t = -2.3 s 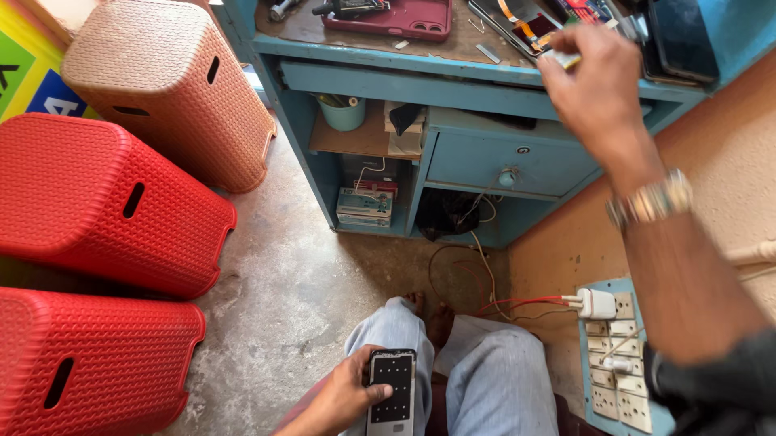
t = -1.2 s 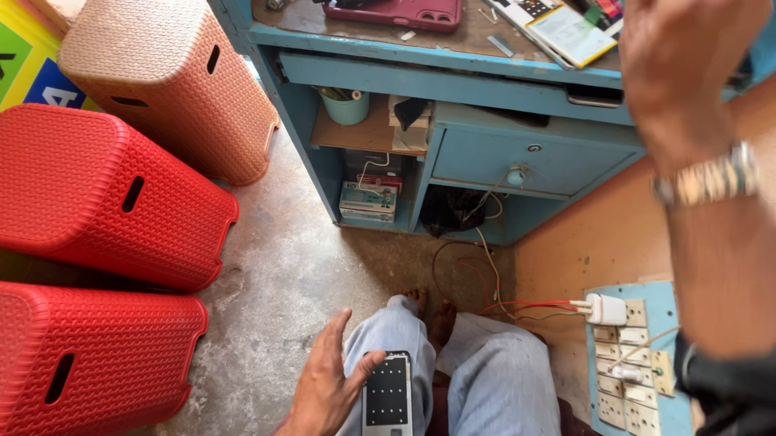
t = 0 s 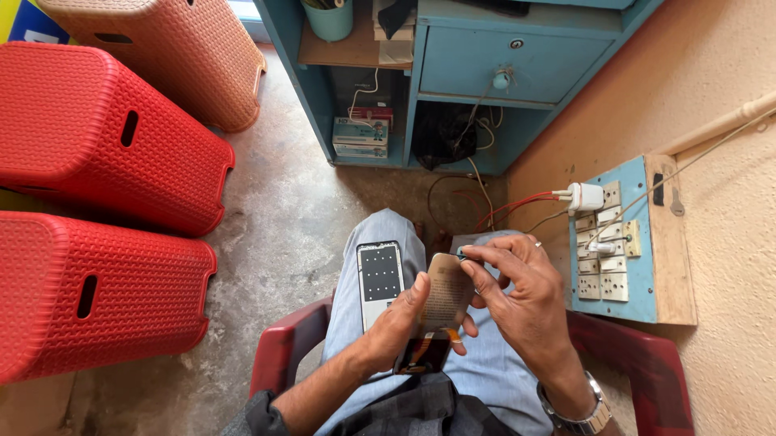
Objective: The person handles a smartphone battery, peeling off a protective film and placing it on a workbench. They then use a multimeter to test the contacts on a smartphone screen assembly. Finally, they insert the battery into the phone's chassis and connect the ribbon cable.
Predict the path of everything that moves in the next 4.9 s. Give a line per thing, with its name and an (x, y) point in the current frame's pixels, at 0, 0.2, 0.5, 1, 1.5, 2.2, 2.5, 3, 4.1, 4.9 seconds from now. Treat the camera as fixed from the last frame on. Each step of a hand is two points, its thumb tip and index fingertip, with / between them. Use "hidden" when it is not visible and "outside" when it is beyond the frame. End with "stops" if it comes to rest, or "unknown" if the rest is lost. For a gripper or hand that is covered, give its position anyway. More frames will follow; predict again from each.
phone screen assembly with orange ribbon cable: (439, 309) (437, 310) (442, 306) (441, 307) (433, 305) (452, 264) (486, 275) (482, 237) (456, 238) (436, 255)
small blue protective film strip: hidden hidden hidden hidden hidden hidden (468, 347) (463, 320) (450, 341) (465, 310)
left hand: (416, 274)/(471, 292) (425, 281)/(472, 299) (433, 288)/(465, 305) (433, 288)/(464, 302) (418, 270)/(463, 300) (415, 287)/(479, 231) (451, 301)/(505, 223) (460, 266)/(488, 255) (435, 320)/(462, 228) (445, 307)/(448, 287)
right hand: (467, 268)/(466, 251) (470, 270)/(470, 255) (475, 275)/(475, 261) (476, 274)/(477, 266) (492, 271)/(497, 272) (527, 299)/(539, 301) (492, 306)/(490, 291) (478, 297)/(489, 279) (474, 307)/(471, 284) (454, 318)/(440, 290)

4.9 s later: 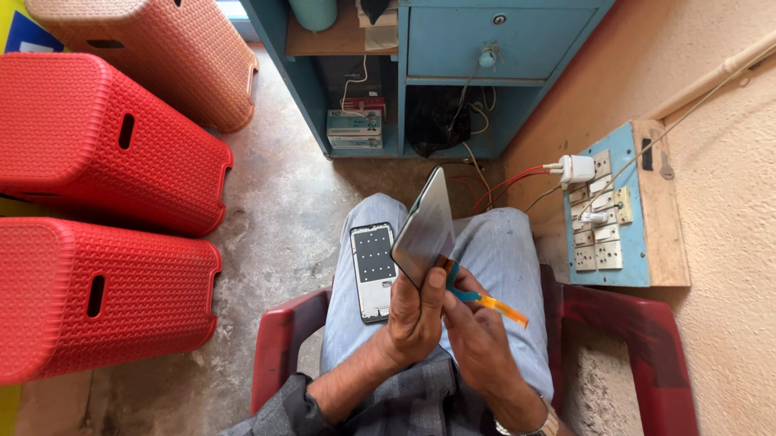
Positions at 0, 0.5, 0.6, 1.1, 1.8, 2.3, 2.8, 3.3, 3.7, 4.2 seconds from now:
phone screen assembly with orange ribbon cable: (426, 233) (452, 306) (466, 324) (457, 359) (453, 360) (450, 367) (448, 367) (448, 364) (448, 361) (453, 367)
small blue protective film strip: (458, 286) (526, 235) (514, 239) (478, 267) hidden hidden (467, 302) (509, 288) (485, 238) (489, 237)
left hand: (438, 284)/(439, 263) (429, 309)/(450, 285) (428, 283)/(454, 266) (473, 281)/(481, 278) (469, 289)/(479, 266) (465, 280)/(479, 282) (470, 283)/(481, 292) (456, 274)/(476, 284) (427, 256)/(474, 273) (441, 270)/(471, 260)
right hand: (447, 295)/(434, 270) (513, 251)/(500, 248) (507, 259)/(493, 256) (481, 292)/(489, 282) (480, 280)/(482, 268) (466, 312)/(471, 298) (463, 326)/(469, 313) (525, 277)/(522, 277) (503, 238)/(508, 236) (463, 331)/(469, 287)

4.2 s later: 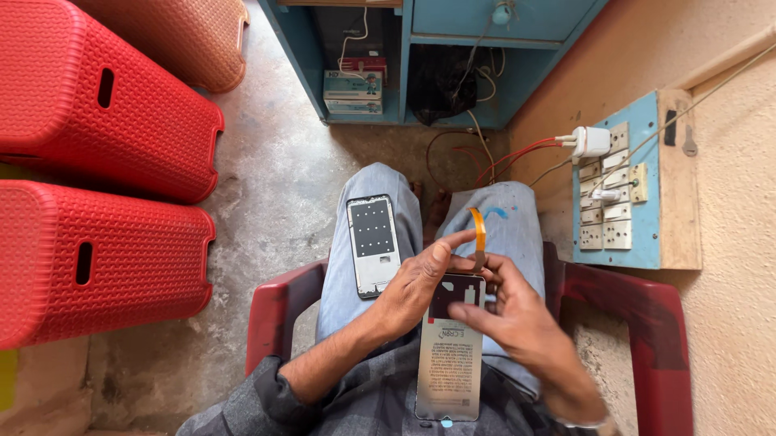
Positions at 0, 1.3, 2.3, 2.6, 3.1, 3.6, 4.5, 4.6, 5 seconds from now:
phone screen assembly with orange ribbon cable: (451, 346) (473, 268) (482, 275) (477, 277) (473, 281) (473, 284) (467, 288) (466, 286) (473, 283)
left hand: (441, 246)/(473, 235) (466, 324)/(435, 238) (445, 320)/(451, 242) (450, 326)/(449, 242) (441, 332)/(448, 242) (441, 336)/(448, 244) (436, 337)/(445, 247) (437, 337)/(446, 247) (449, 337)/(445, 248)
right hand: (462, 309)/(469, 263) (492, 285)/(512, 232) (551, 236)/(534, 237) (536, 248)/(520, 247) (533, 247)/(513, 254) (526, 247)/(510, 256) (506, 262)/(499, 262) (504, 264)/(501, 261) (487, 274)/(503, 250)

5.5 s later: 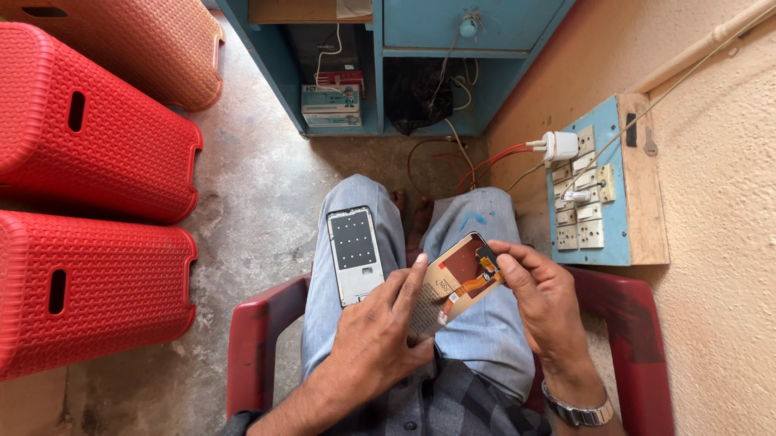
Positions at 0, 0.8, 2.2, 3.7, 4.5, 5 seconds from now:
phone screen assembly with orange ribbon cable: (449, 287) (456, 267) (486, 183) outside outside outside
small black glue cap: hidden hidden hidden outside outside (290, 56)
left hand: (429, 343)/(420, 253) (405, 266)/(407, 236) (360, 208)/(349, 175) (362, 277)/(335, 241) (351, 271)/(348, 256) (344, 273)/(328, 244)
right hand: (499, 262)/(490, 244) (510, 266)/(500, 264) (530, 207)/(516, 199) outside outside outside

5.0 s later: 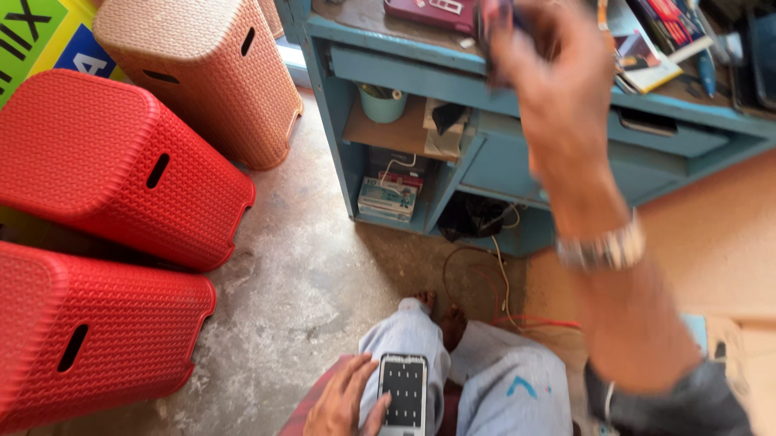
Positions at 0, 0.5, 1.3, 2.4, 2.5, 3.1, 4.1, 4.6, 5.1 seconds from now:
phone chassis with black dotted panel: (403, 406) (403, 406) (403, 406) (403, 406) (403, 406) (409, 385) (512, 425) stops
red and black glue tube: (497, 36) (463, 424) outside (552, 397) (547, 395) (531, 413) (559, 413) (550, 402) (547, 401)
small black glue cap: (400, 188) (420, 419) (399, 427) hidden hidden hidden hidden hidden hidden
left hand: (383, 401)/(372, 361) outside/(426, 405) outside/(419, 425) unknown
right hand: (503, 42)/(502, 39) (460, 431)/(447, 407) outside/(474, 429) (562, 405)/(547, 386) (556, 402)/(543, 386) (539, 419)/(525, 404) (548, 408)/(550, 404) (540, 398)/(543, 397) (536, 397)/(544, 387)

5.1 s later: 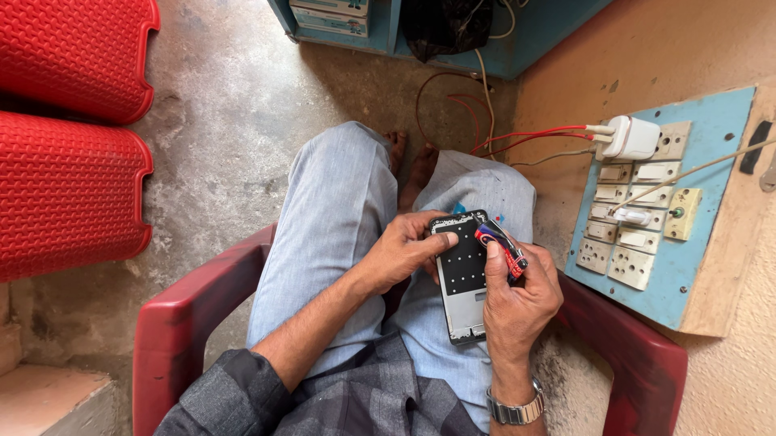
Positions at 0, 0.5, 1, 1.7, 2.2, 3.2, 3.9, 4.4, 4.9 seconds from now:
red and black glue tube: (502, 248) (499, 247) (505, 247) (506, 249) (509, 248) (511, 248) (509, 256) (508, 263) (509, 281)
right hand: (490, 245)/(501, 234) (488, 246)/(500, 235) (492, 244)/(502, 237) (496, 245)/(504, 239) (500, 243)/(507, 240) (501, 243)/(509, 239) (502, 250)/(516, 238) (503, 260)/(516, 248) (504, 278)/(516, 265)

